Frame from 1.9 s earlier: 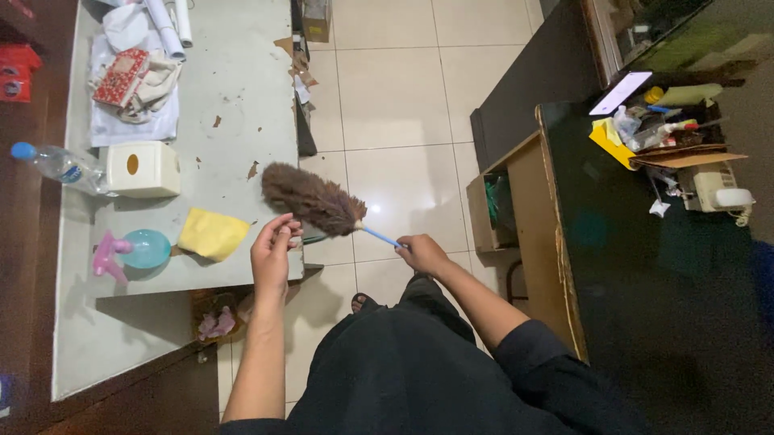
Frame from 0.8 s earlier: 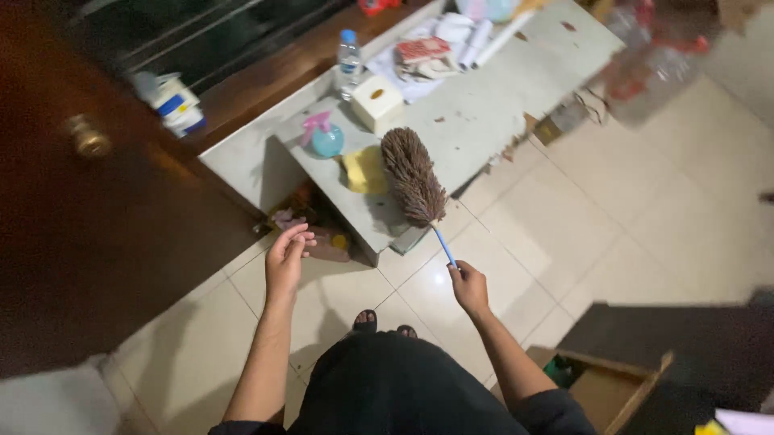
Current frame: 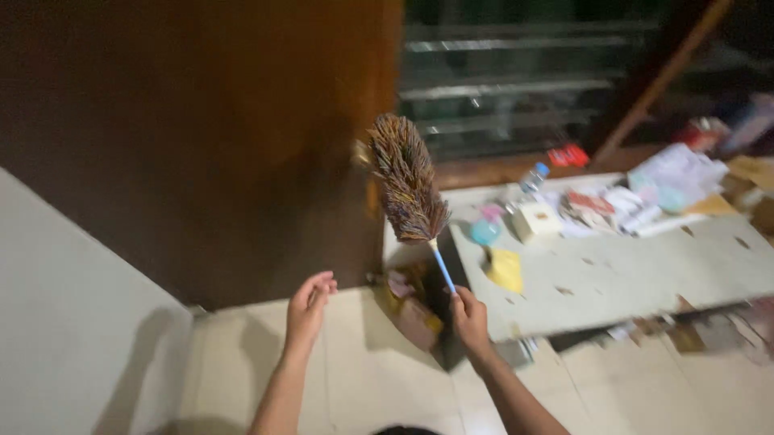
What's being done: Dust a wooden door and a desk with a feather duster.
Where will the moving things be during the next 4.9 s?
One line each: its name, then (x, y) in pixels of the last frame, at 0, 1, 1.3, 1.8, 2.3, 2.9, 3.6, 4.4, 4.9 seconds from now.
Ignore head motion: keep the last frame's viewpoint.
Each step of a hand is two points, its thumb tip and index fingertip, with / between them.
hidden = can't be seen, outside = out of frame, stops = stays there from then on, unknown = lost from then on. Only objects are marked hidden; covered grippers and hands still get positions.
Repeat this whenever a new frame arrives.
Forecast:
brown feather duster with blue handle: (414, 199) outside (193, 27) outside outside outside outside outside outside
left hand: (326, 285)/(332, 275) (125, 143)/(138, 134) (132, 105)/(146, 97) (145, 76)/(159, 68) (148, 70)/(166, 67) (142, 67)/(159, 63) (132, 59)/(149, 52) (62, 10)/(81, 2) (68, 7)/outside
right hand: (454, 295)/(447, 292) (310, 109)/(316, 100) (289, 109)/(283, 97) (302, 112)/(301, 102) (291, 92)/(298, 70) (288, 61)/(297, 51) (200, 6)/outside outside outside

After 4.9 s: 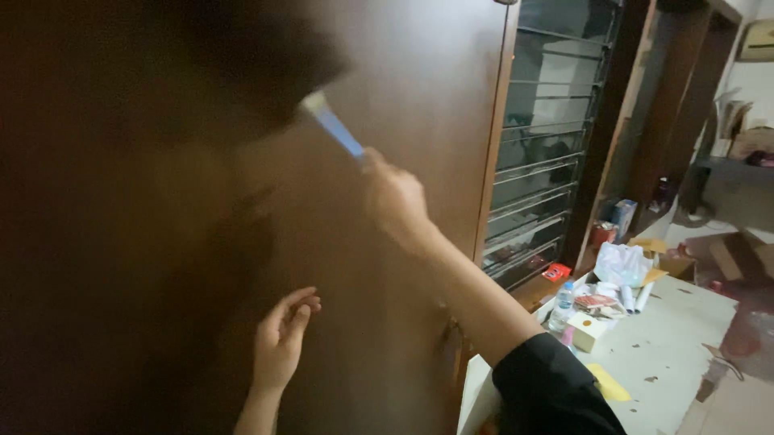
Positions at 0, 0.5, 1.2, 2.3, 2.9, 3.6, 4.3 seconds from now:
brown feather duster with blue handle: (269, 63) (499, 64) (492, 184) (316, 288) (294, 334) (441, 291) (448, 379)
left hand: (305, 305)/(312, 292) (312, 315)/(321, 302) (287, 347)/(296, 335) (344, 419)/(349, 406) (348, 434)/(356, 420) outside outside
right hand: (375, 170)/(374, 165) (485, 146)/(481, 149) (456, 262)/(455, 258) (399, 328)/(391, 320) (381, 380)/(373, 360) (442, 410)/(439, 398) outside

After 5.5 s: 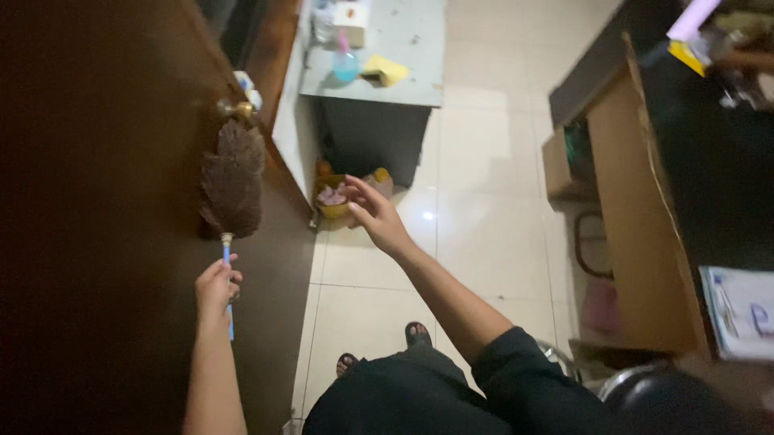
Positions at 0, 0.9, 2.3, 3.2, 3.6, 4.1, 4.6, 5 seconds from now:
brown feather duster with blue handle: (231, 203) (233, 199) (32, 241) outside outside hidden hidden hidden
left hand: (229, 268)/(238, 259) (224, 260)/(232, 253) (144, 324)/(150, 306) outside outside outside outside outside
right hand: (351, 205)/(348, 178) (364, 223)/(358, 202) (186, 346)/(170, 342) outside outside unknown

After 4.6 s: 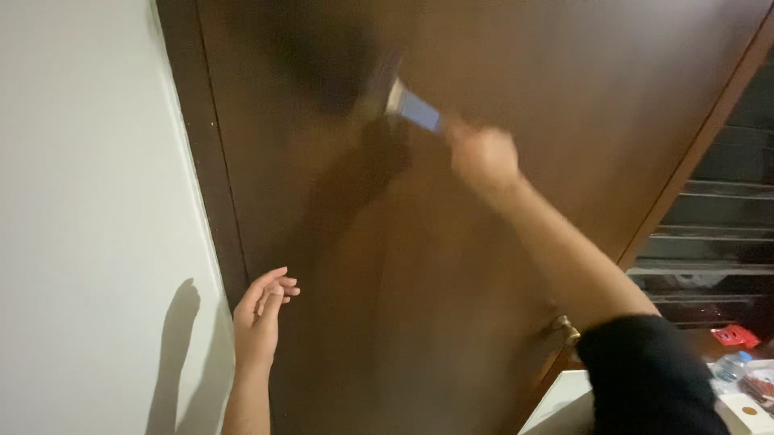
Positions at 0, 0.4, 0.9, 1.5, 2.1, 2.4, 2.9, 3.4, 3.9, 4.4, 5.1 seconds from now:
brown feather duster with blue handle: (351, 75) (384, 68) (377, 184) (576, 37) (683, 58) (407, 90) (552, 118) (626, 226) (476, 243) (430, 273) (542, 286)
left hand: (277, 284)/(286, 272) (285, 280)/(293, 268) (309, 254)/(317, 244) (347, 239)/(357, 232) (364, 246)/(374, 243) (371, 243)/(382, 239) (382, 257)/(392, 256) (389, 286)/(399, 283) (380, 297)/(392, 293) (408, 321)/(417, 317) (438, 341)/(443, 333)
right hand: (463, 145)/(466, 143) (483, 139)/(480, 126) (485, 192)/(475, 173) (563, 146)/(563, 131) (622, 138)/(618, 130) (501, 155)/(497, 138) (540, 226)/(534, 219) (571, 279)/(568, 277) (506, 327)/(506, 313) (481, 357)/(482, 344) (534, 366)/(534, 357)

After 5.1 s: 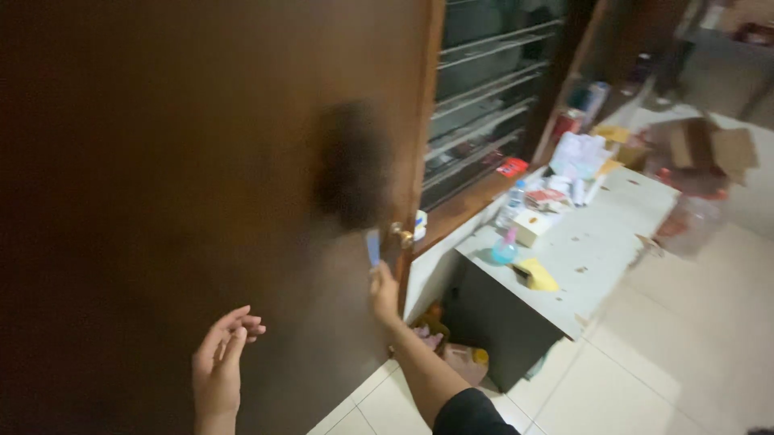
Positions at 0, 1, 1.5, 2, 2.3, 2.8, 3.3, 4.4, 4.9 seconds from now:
brown feather duster with blue handle: (359, 191) (209, 139) (173, 248) (205, 244) (386, 226) (363, 211) (311, 205) (330, 276) (330, 308)
left hand: (240, 326)/(247, 311) (119, 404)/(131, 382) (137, 377)/(157, 361) (158, 389)/(174, 370) (148, 400)/(164, 381) (148, 405)/(163, 387) (132, 430)/(145, 409) (261, 388)/(268, 377) (321, 374)/(329, 373)
right hand: (376, 270)/(375, 260) (288, 234)/(281, 223) (285, 279)/(281, 275) (291, 301)/(296, 305) (350, 282)/(345, 288) (327, 284)/(322, 290) (316, 293)/(313, 301) (331, 363)/(329, 373) (334, 409)/(332, 415)

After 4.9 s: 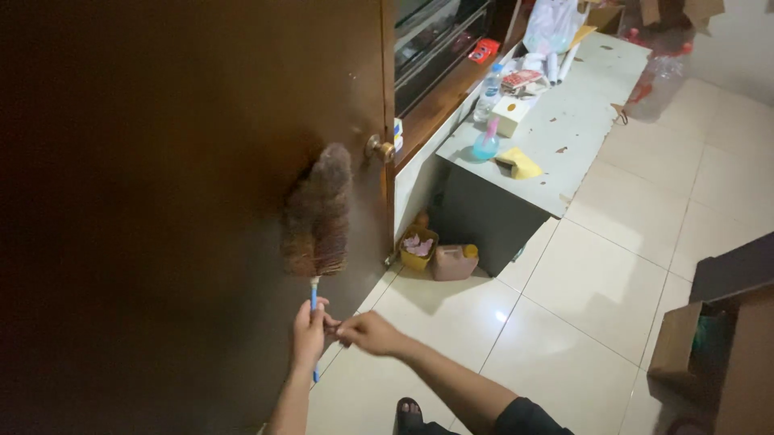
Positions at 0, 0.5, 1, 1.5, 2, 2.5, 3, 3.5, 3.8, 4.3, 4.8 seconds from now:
brown feather duster with blue handle: (317, 239) (331, 253) (354, 228) (353, 227) (376, 226) (414, 162) outside outside outside outside outside
left hand: (322, 302)/(329, 301) (309, 303)/(318, 298) (327, 273)/(334, 271) (322, 264)/(330, 262) (355, 273)/(364, 272) (418, 236)/(422, 228) (389, 107)/(400, 97) (397, 43)/(407, 32) (397, 3)/outside outside outside
right hand: (342, 330)/(340, 335) (406, 287)/(398, 288) (435, 300)/(431, 290) (440, 300)/(441, 283) (393, 309)/(388, 314) (418, 271)/(415, 272) (474, 71)/(465, 60) outside outside outside outside

